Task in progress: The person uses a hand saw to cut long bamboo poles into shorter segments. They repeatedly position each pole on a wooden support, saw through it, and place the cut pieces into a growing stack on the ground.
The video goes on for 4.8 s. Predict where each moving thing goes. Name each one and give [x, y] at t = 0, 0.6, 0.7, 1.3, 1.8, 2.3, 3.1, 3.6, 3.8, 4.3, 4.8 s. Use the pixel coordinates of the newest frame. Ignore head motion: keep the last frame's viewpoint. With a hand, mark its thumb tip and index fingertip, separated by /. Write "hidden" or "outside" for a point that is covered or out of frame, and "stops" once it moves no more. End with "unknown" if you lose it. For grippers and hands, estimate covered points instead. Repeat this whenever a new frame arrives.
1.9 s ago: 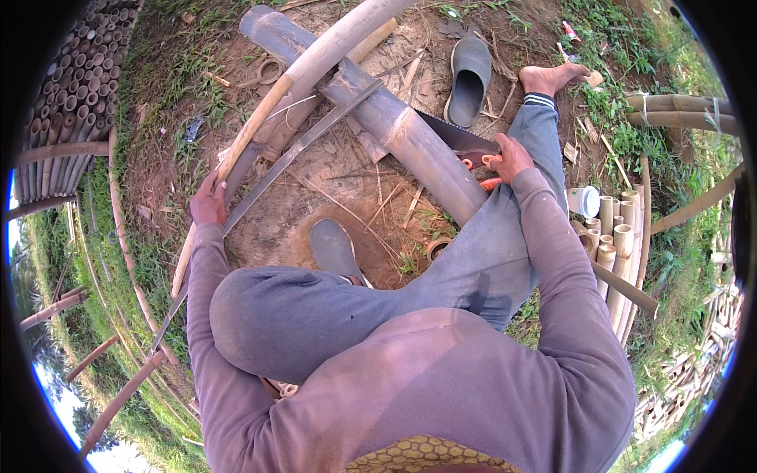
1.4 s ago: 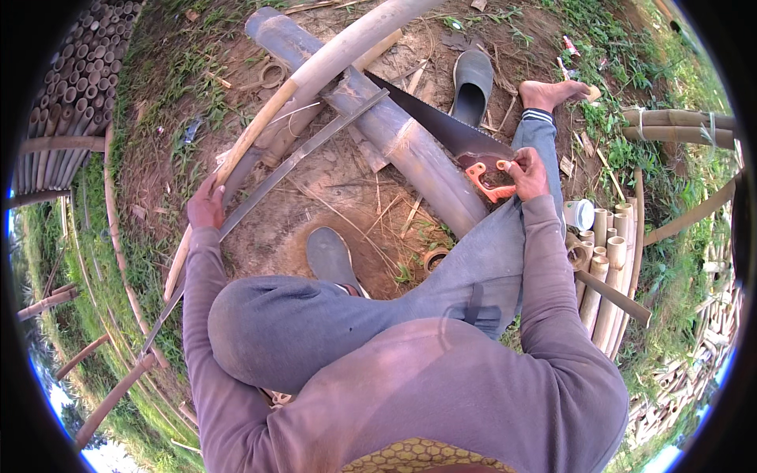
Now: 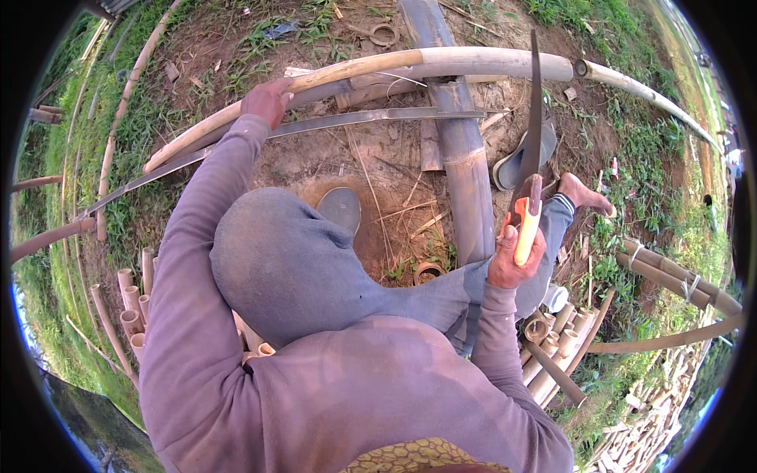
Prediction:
hand saw with orange handle: [532, 160] [449, 142] [447, 134] [443, 109] [444, 105] [443, 103] [456, 106] [496, 99] [497, 99] [495, 83] [489, 78]
thin yellowish bamboo stick: [270, 95] [272, 94] [271, 95] [272, 94] [273, 91] [262, 199] [264, 192] stops
thick pale bamboo pole: [402, 69] [402, 69] [402, 69] [402, 69] [402, 69] [402, 69] [374, 79] [395, 72] stops
left hand: [289, 96]/[290, 82] [291, 95]/[292, 81] [291, 95]/[292, 81] [292, 95]/[292, 81] [276, 103]/[276, 85] [275, 206]/[286, 181] [328, 100]/[329, 69] [366, 87]/[367, 56] [374, 85]/[371, 56] [376, 89]/[375, 61] [366, 59]/[362, 56]
right hand: [508, 230]/[525, 223] [451, 203]/[474, 182] [451, 192]/[473, 172] [452, 167]/[468, 146] [451, 160]/[468, 137] [452, 158]/[467, 136] [458, 164]/[481, 147] [502, 149]/[519, 134] [503, 150]/[520, 134] [500, 131]/[516, 118] [496, 124]/[512, 111]

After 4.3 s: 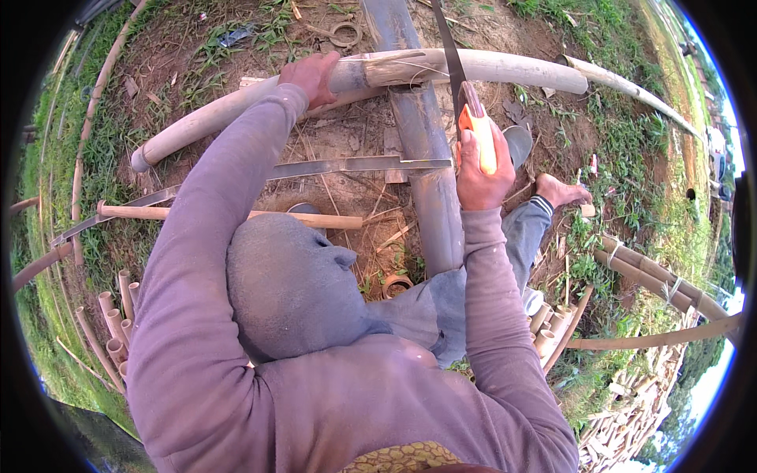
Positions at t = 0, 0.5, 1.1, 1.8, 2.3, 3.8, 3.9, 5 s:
hand saw with orange handle: [460, 89] [454, 84] [458, 81] [462, 92] [465, 124] [463, 157] [460, 136] [471, 142]
thick pale bamboo pole: [361, 71] [343, 74] [349, 71] stops
left hand: [333, 97]/[330, 65] [319, 66]/[316, 62] [307, 89]/[293, 44] [362, 93]/[341, 64] stops
right hand: [465, 143]/[484, 127] [461, 137]/[480, 120] [469, 131]/[486, 117] [473, 152]/[495, 133] [480, 198]/[501, 176] [471, 224]/[489, 201] [471, 211]/[488, 189] [490, 218]/[505, 194]

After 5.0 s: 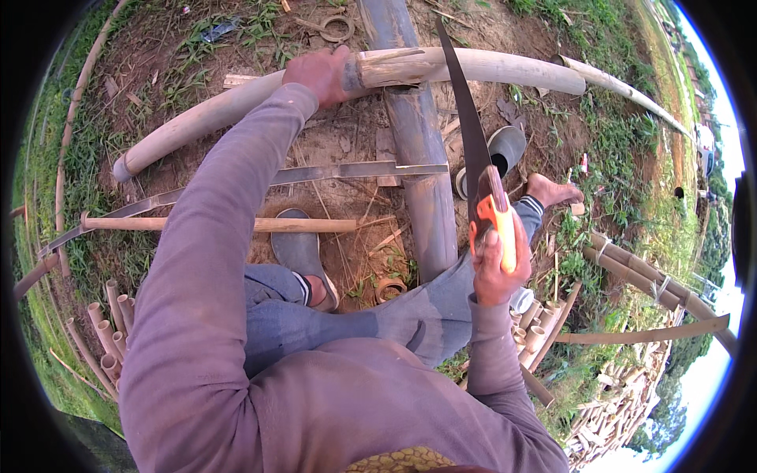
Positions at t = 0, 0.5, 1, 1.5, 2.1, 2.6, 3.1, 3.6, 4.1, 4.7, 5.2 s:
hand saw with orange handle: [477, 151] [481, 179] [465, 66] [490, 157] [479, 120] [481, 165] [479, 172] [475, 157] [468, 107] [471, 146] [465, 111]
right hand: [492, 231]/[508, 206] [491, 262]/[505, 237] [473, 127]/[486, 117] [515, 245]/[520, 235] [503, 184]/[509, 181] [489, 243]/[496, 234] [488, 258]/[495, 254] [483, 233]/[491, 227] [479, 166]/[487, 163] [479, 220]/[486, 216] [474, 170]/[484, 168]

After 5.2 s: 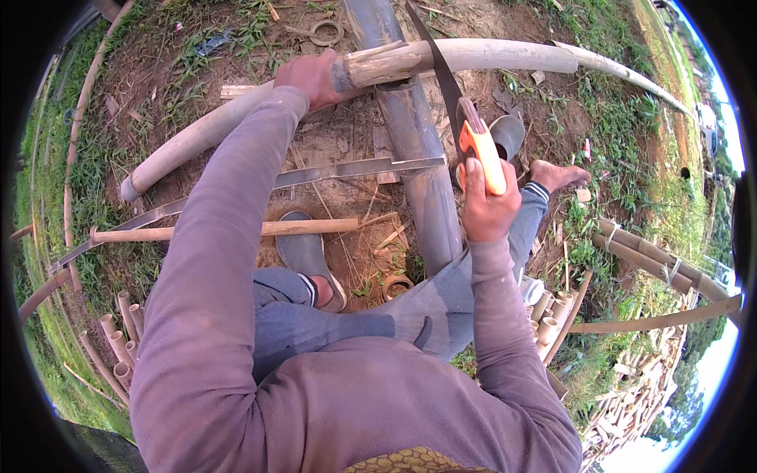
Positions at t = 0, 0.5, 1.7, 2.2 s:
hand saw with orange handle: [455, 104] [448, 72] [458, 131] [452, 107]
right hand: [469, 162]/[479, 159] [460, 114]/[470, 117] [468, 197]/[478, 191] [462, 160]/[473, 155]

